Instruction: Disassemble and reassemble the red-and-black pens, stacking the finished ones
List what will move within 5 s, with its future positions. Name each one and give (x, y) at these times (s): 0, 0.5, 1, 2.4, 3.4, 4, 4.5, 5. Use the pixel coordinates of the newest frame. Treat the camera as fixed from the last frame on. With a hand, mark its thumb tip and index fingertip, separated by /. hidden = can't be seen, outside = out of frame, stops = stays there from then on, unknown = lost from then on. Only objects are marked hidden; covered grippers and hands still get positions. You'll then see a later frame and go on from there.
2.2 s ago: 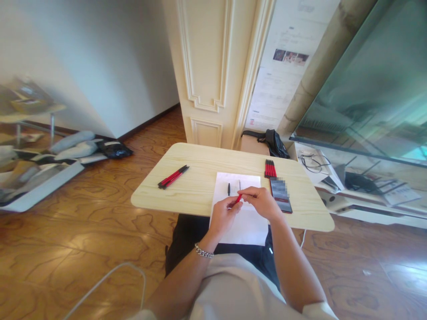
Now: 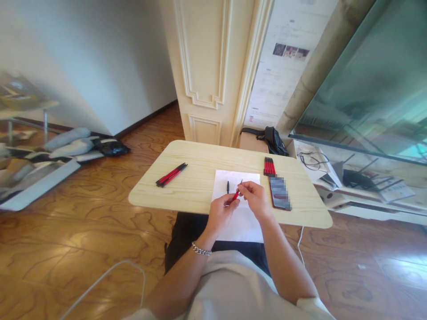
thin pen refill: (240, 185) (237, 184) (231, 183) (241, 186) (238, 191) (232, 185) (237, 187) (238, 188)
black pen grip tip: (228, 187) (228, 187) (228, 187) (228, 187) (228, 187) (227, 183) (247, 170) (246, 172)
left hand: (240, 200)/(241, 196) (237, 200)/(237, 196) (232, 198)/(232, 194) (240, 202)/(240, 198) (238, 203)/(239, 200) (234, 200)/(234, 197) (237, 202)/(237, 199) (238, 203)/(238, 199)
right hand: (240, 186)/(239, 187) (236, 188)/(236, 190) (238, 184)/(237, 185) (249, 173)/(247, 172) (242, 186)/(240, 186) (225, 186)/(230, 186) (250, 167)/(248, 167) (248, 169)/(247, 168)

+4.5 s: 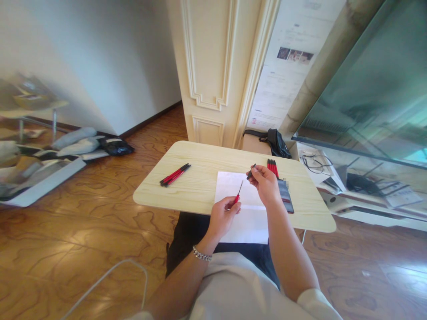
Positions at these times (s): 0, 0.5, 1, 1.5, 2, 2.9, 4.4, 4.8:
red-and-black pen: (235, 201) (236, 202) (237, 200) (239, 209) (240, 207) (240, 201) stops
black pen grip tip: (251, 172) (249, 174) (243, 185) (245, 191) stops
right hand: (254, 170)/(252, 169) (252, 171)/(250, 170) (245, 181)/(244, 181) (247, 188)/(243, 188) (246, 190)/(244, 188) (241, 190)/(241, 193) (248, 188)/(243, 188) (250, 188)/(244, 187)

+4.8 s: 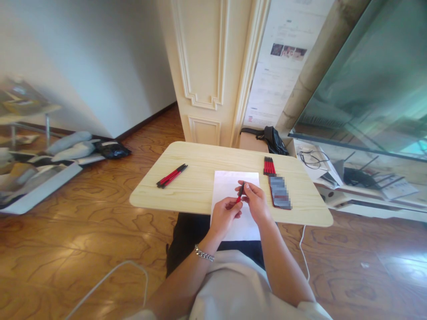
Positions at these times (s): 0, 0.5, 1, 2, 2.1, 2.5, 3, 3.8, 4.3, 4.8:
red-and-black pen: (238, 201) (239, 202) (238, 202) (240, 203) (240, 203) (241, 202) (247, 205) (269, 190) (270, 190) (271, 183)
left hand: (243, 204)/(243, 203) (244, 205)/(243, 205) (243, 205)/(243, 205) (244, 206)/(243, 207) (245, 206)/(243, 206) (246, 205)/(244, 206) (245, 200)/(245, 206) (233, 198)/(234, 197) (230, 199)/(232, 199) (237, 189)/(237, 188)
right hand: (246, 186)/(240, 186) (246, 186)/(241, 187) (245, 187)/(241, 188) (244, 188)/(247, 195) (245, 189)/(246, 193) (249, 187)/(245, 188) (245, 198)/(241, 192) (281, 181)/(266, 189) (285, 182)/(272, 194) (278, 171)/(269, 178)

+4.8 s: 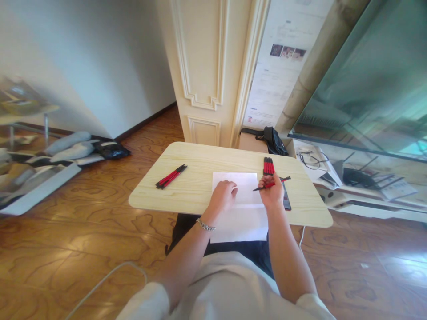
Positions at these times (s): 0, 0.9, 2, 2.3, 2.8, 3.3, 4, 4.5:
red-and-black pen: (271, 184) (256, 179) (257, 179) (257, 178) (257, 178) (258, 179) (259, 180) (265, 190)
right hand: (278, 172)/(269, 179) (248, 178)/(247, 178) (249, 179)/(248, 181) (249, 179)/(248, 180) (249, 179)/(248, 181) (249, 179)/(248, 181) (260, 173)/(251, 176) (270, 177)/(266, 178)

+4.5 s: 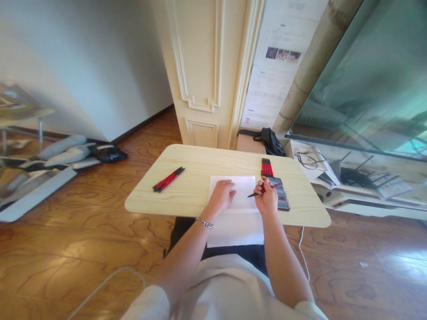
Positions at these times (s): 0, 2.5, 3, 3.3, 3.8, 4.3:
red-and-black pen: (263, 190) (279, 169) (273, 168) stops
left hand: (235, 191)/(236, 186) (235, 195)/(234, 194) (235, 196)/(234, 195) (235, 196)/(233, 194) (212, 192)/(211, 190) (182, 192)/(183, 192)
right hand: (268, 178)/(264, 178) (279, 169)/(282, 169) (273, 171)/(276, 173) (273, 171)/(275, 172) (275, 170)/(276, 172) (251, 194)/(249, 201)

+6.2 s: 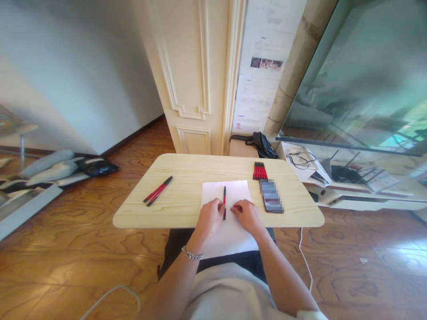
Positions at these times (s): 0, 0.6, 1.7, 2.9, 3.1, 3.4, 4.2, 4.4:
red-and-black pen: (224, 203) (224, 203) (225, 207) (228, 216) stops
left hand: (224, 205)/(224, 209) (210, 209)/(211, 208) (225, 205)/(230, 211) (228, 208)/(231, 216) (230, 208)/(233, 217) (230, 210)/(232, 220) (230, 210)/(233, 216) (231, 210)/(233, 214)
right hand: (234, 208)/(234, 209) (237, 205)/(235, 205) (228, 196)/(222, 202) (232, 191)/(223, 196) (230, 192)/(227, 196) (233, 192)/(225, 194) (232, 194)/(227, 196) (230, 195)/(227, 197)

